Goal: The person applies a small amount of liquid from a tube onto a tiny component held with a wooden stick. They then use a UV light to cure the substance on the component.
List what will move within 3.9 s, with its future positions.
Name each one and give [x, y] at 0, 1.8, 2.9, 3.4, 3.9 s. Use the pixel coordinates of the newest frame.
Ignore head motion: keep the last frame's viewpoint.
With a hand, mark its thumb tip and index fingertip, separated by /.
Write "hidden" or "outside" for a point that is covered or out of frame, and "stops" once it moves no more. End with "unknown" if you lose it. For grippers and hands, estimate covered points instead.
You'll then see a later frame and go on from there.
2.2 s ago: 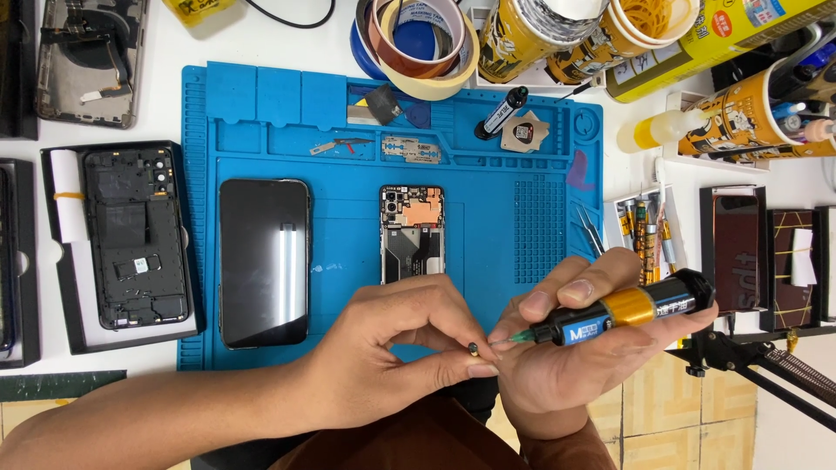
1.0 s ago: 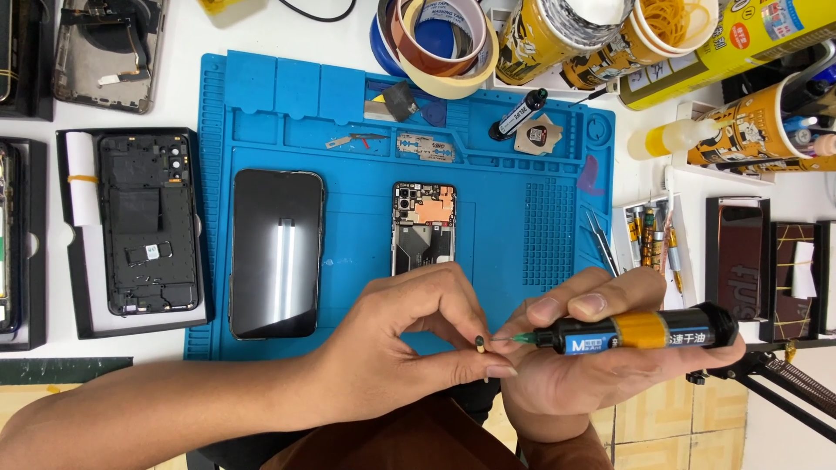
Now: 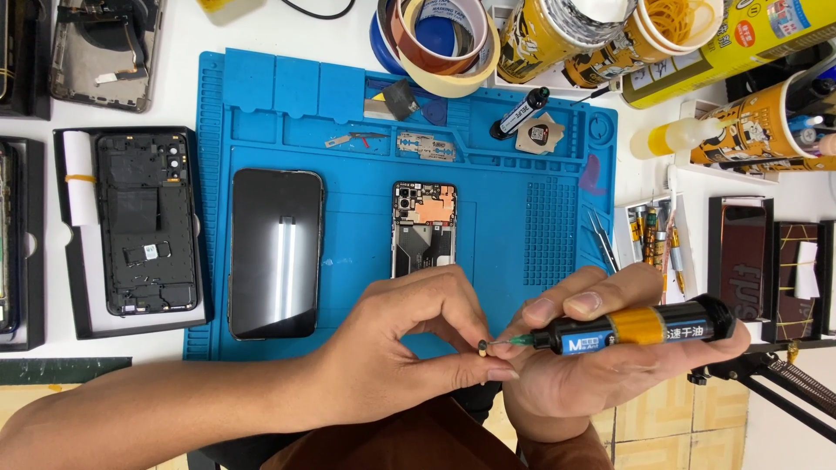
right hand: [495, 350]/[685, 340] [503, 348]/[684, 339] [573, 328]/[698, 340] [620, 306]/[706, 329] [645, 299]/[708, 321]

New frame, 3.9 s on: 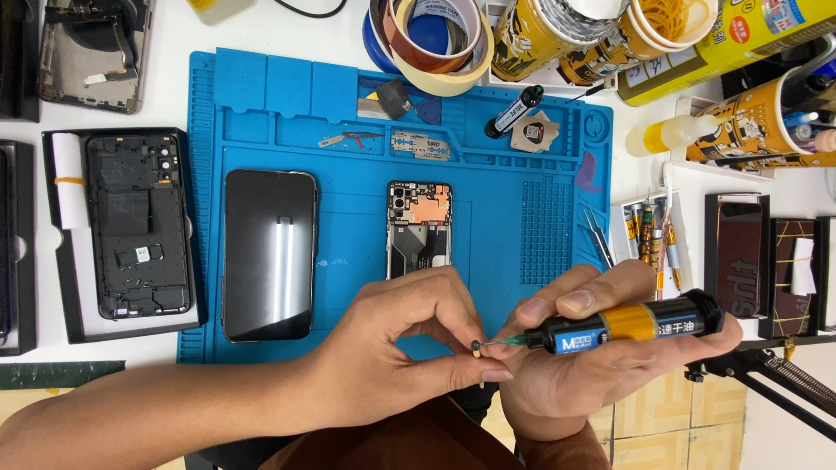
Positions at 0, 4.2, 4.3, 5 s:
right hand: [641, 295]/[704, 316] [562, 303]/[672, 322] [564, 303]/[665, 322] [630, 326]/[719, 309]

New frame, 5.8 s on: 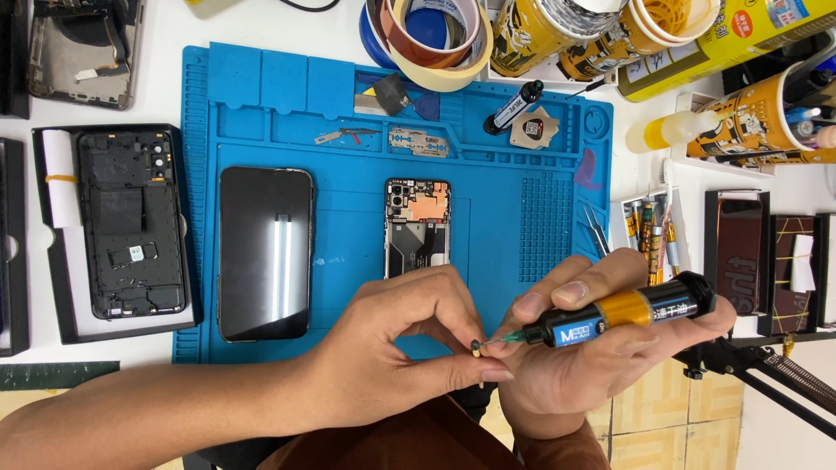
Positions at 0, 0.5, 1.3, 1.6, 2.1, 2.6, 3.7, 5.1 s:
black syringe tube with green needle tip: [619, 311] [616, 307] [617, 305] [625, 303] [624, 303] [619, 300] [612, 297] [609, 290]
right hand: [651, 332]/[730, 303] [647, 332]/[725, 303] [651, 330]/[723, 296] [680, 330]/[627, 260] [662, 334]/[728, 286] [654, 328]/[718, 284] [652, 321]/[706, 279] [636, 314]/[706, 277]

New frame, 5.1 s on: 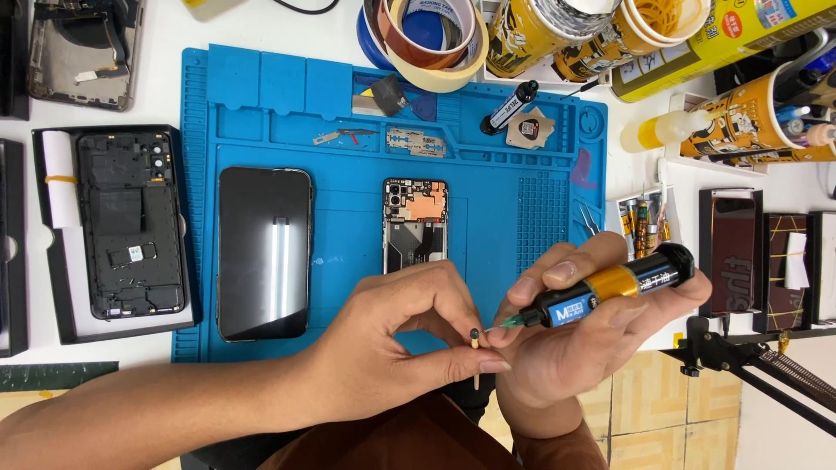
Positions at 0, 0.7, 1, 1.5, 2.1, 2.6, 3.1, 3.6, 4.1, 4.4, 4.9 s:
black syringe tube with green needle tip: [606, 286] [608, 278] [615, 278] [629, 264] [621, 256] [617, 248] [674, 236] [618, 214] [624, 212] stops
wooden stick with tiny component on its tip: [475, 349] [480, 350] [479, 345] [480, 359] [484, 401] [494, 440] [439, 323] [358, 278] [307, 261] [304, 252] [282, 228]
left hand: [495, 368]/[474, 341] [496, 370]/[484, 341] [495, 366]/[489, 340] [501, 381]/[490, 359] [496, 416]/[498, 398] [502, 435]/[500, 430] [450, 267]/[443, 244] [427, 214]/[413, 164] [381, 187]/[364, 141] [357, 181]/[351, 147] [326, 153]/[331, 123]
right hand: [633, 309]/[701, 273] [634, 292]/[699, 254] [641, 297]/[705, 248] [664, 275]/[656, 239] [655, 267]/[641, 230] [650, 264]/[676, 213] [719, 244]/[703, 203] [607, 231]/[634, 180] [597, 214]/[635, 188] [499, 260]/[505, 199] outside

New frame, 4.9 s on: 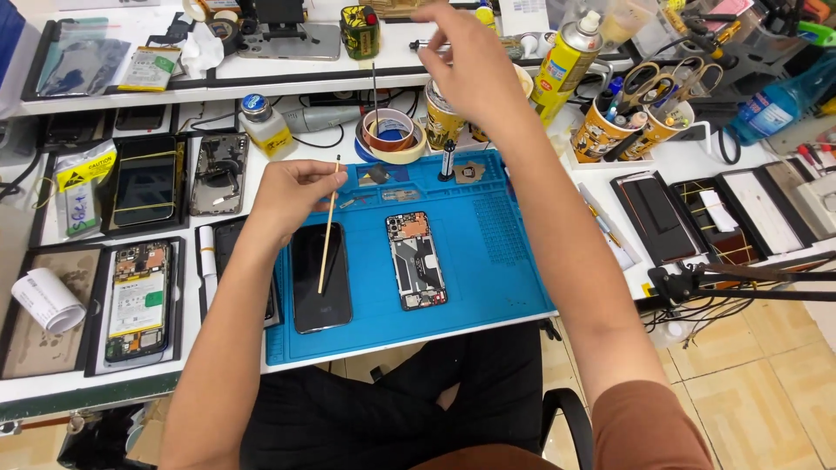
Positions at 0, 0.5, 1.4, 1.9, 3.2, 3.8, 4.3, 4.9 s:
wooden stick with tiny component on its tip: [328, 226] [315, 220] [348, 194] hidden hidden hidden hidden [312, 177]
green and yellow patterned UV lamp: [359, 31] [352, 31] [426, 167] [427, 173] stops
left hand: [344, 177]/[344, 169] [352, 178]/[358, 175] [371, 181]/[369, 178] [368, 175]/[369, 174] stops
right hand: [421, 59]/[415, 26] [357, 49]/[327, 10] [434, 190]/[443, 127] [435, 198]/[435, 145] stops

